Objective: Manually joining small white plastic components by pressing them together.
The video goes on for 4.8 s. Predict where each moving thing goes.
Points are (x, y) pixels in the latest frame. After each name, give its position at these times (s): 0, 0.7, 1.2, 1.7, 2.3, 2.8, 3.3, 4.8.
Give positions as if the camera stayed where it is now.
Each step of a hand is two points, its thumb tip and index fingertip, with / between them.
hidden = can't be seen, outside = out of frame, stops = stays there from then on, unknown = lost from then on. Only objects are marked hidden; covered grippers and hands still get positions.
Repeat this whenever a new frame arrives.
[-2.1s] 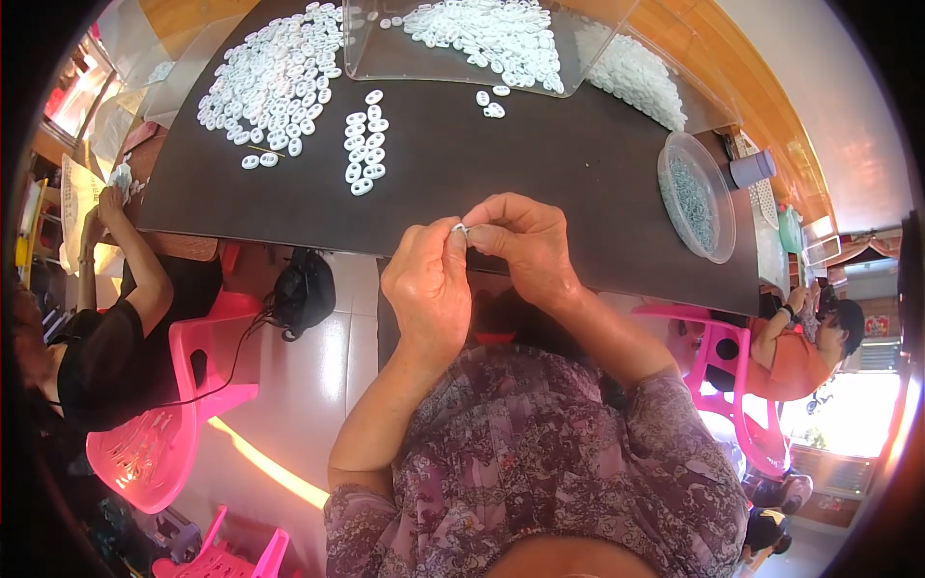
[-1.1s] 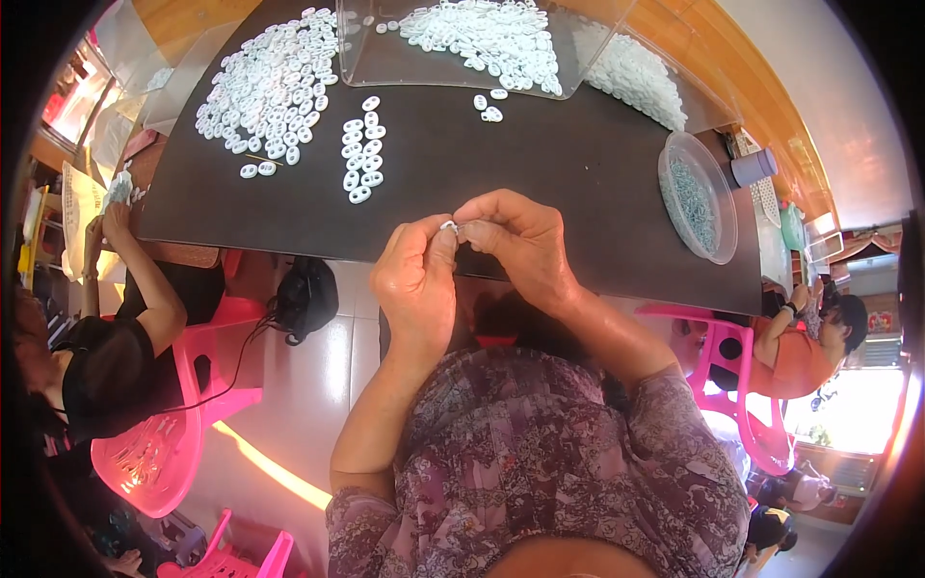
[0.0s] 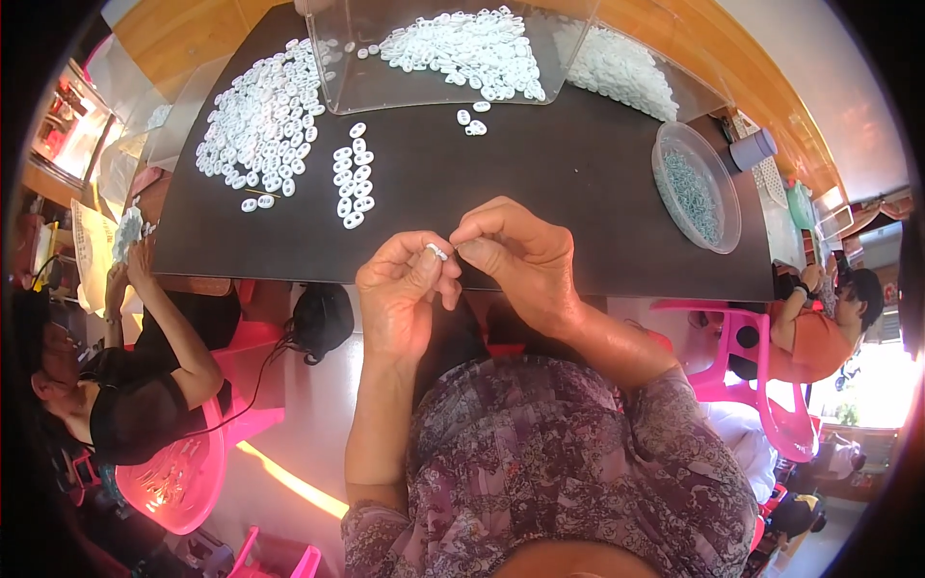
small white plastic insert: (437, 251) (547, 255) (595, 240) (589, 225) (572, 238) (564, 242) (543, 238) (523, 243)
small metal spring: (451, 250) (566, 253) (604, 237) (592, 231) hidden hidden (550, 244) (539, 246)
left hand: (433, 248)/(444, 247) (542, 255)/(542, 253) (596, 240)/(593, 239) (592, 226)/(588, 226) (574, 239)/(568, 236) (565, 244)/(560, 240) (545, 239)/(545, 239) (518, 241)/(527, 238)
right hand: (469, 249)/(461, 240) (578, 247)/(569, 231) (612, 231)/(601, 232) (605, 224)/(593, 227) (588, 241)/(576, 240) (579, 241)/(570, 245) (563, 244)/(557, 244) (547, 245)/(560, 225)

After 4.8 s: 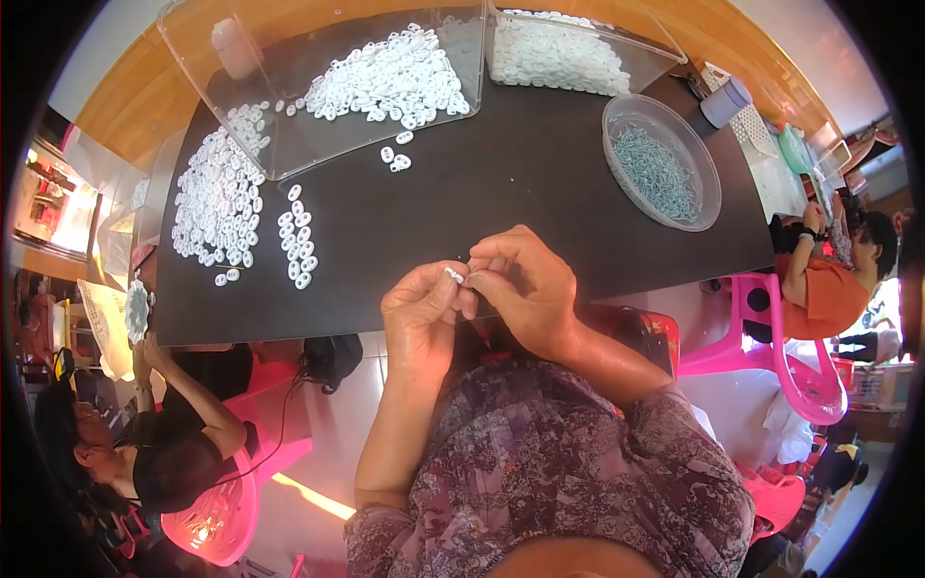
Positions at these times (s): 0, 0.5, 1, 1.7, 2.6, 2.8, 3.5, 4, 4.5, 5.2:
right hand: (478, 272)/(483, 252) (472, 273)/(475, 260) (483, 260)/(477, 252) (479, 269)/(472, 259) (480, 271)/(476, 267) (480, 273)/(479, 268) (475, 274)/(479, 272) (488, 255)/(486, 255) (481, 260)/(480, 255) (468, 261)/(463, 262)

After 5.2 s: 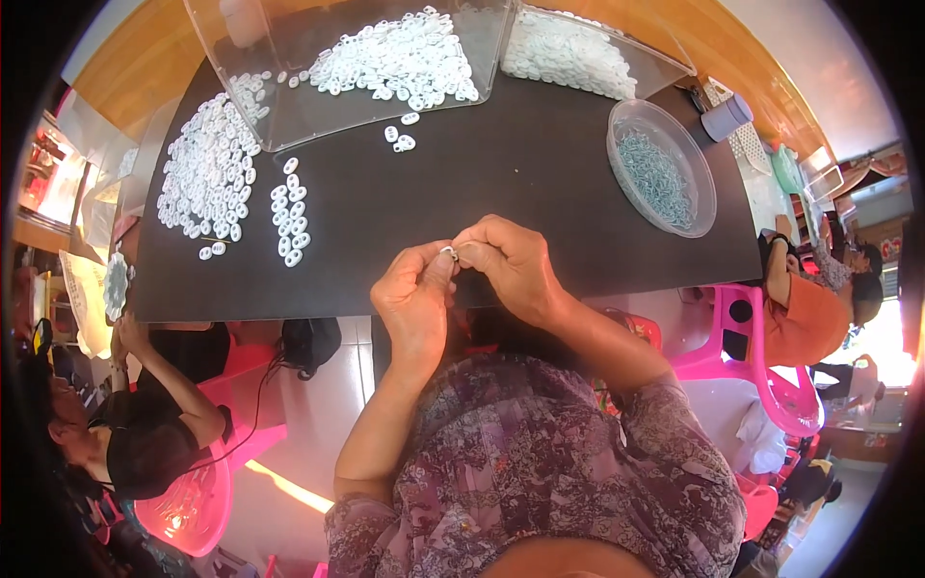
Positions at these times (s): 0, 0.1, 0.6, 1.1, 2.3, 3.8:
small white plastic insert: (448, 251) (446, 251) (442, 251) (432, 249) (409, 238) (446, 269)
small metal spring: hidden hidden hidden hidden (418, 233) (450, 260)
white oval two-hole plastic shell: (408, 142) (408, 142) (408, 142) (408, 142) (409, 137) (451, 248)
left hand: (448, 252)/(451, 247) (446, 253)/(449, 248) (443, 255)/(444, 249) (433, 250)/(438, 246) (406, 238)/(412, 228) (444, 268)/(447, 258)
right hand: (466, 249)/(461, 250) (467, 248)/(462, 247) (458, 252)/(456, 252) (448, 243)/(450, 245) (416, 148)/(423, 139) (464, 249)/(452, 236)

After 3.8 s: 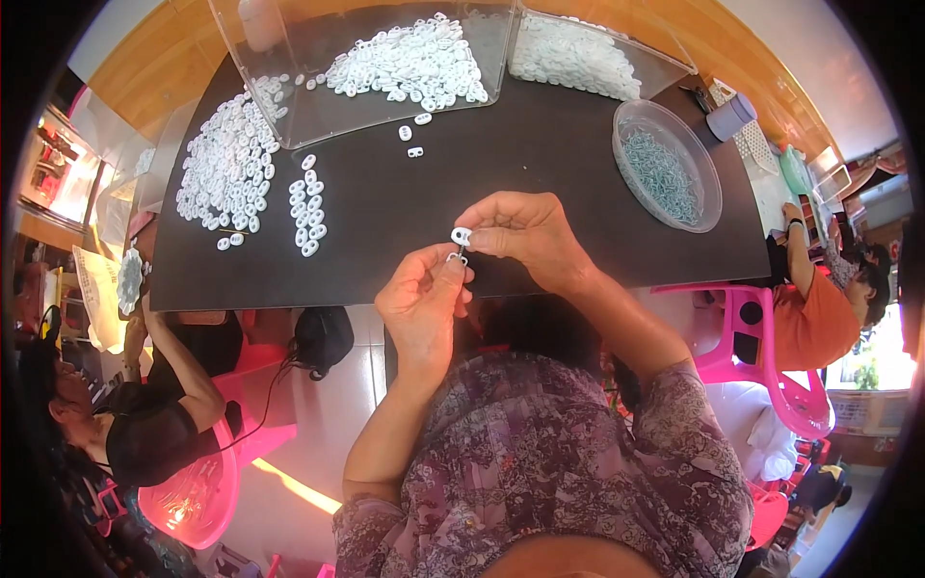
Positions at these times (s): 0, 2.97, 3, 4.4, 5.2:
white oval two-hole plastic shell: (461, 236) (437, 246) (438, 246) (437, 248) (470, 252)
left hand: (455, 257)/(458, 249) (440, 263)/(442, 252) (439, 263)/(440, 250) (430, 256)/(429, 236) (449, 260)/(452, 241)
right hand: (474, 239)/(463, 227) (456, 244)/(447, 238) (456, 244)/(447, 238) (452, 269)/(444, 238) (470, 269)/(473, 240)

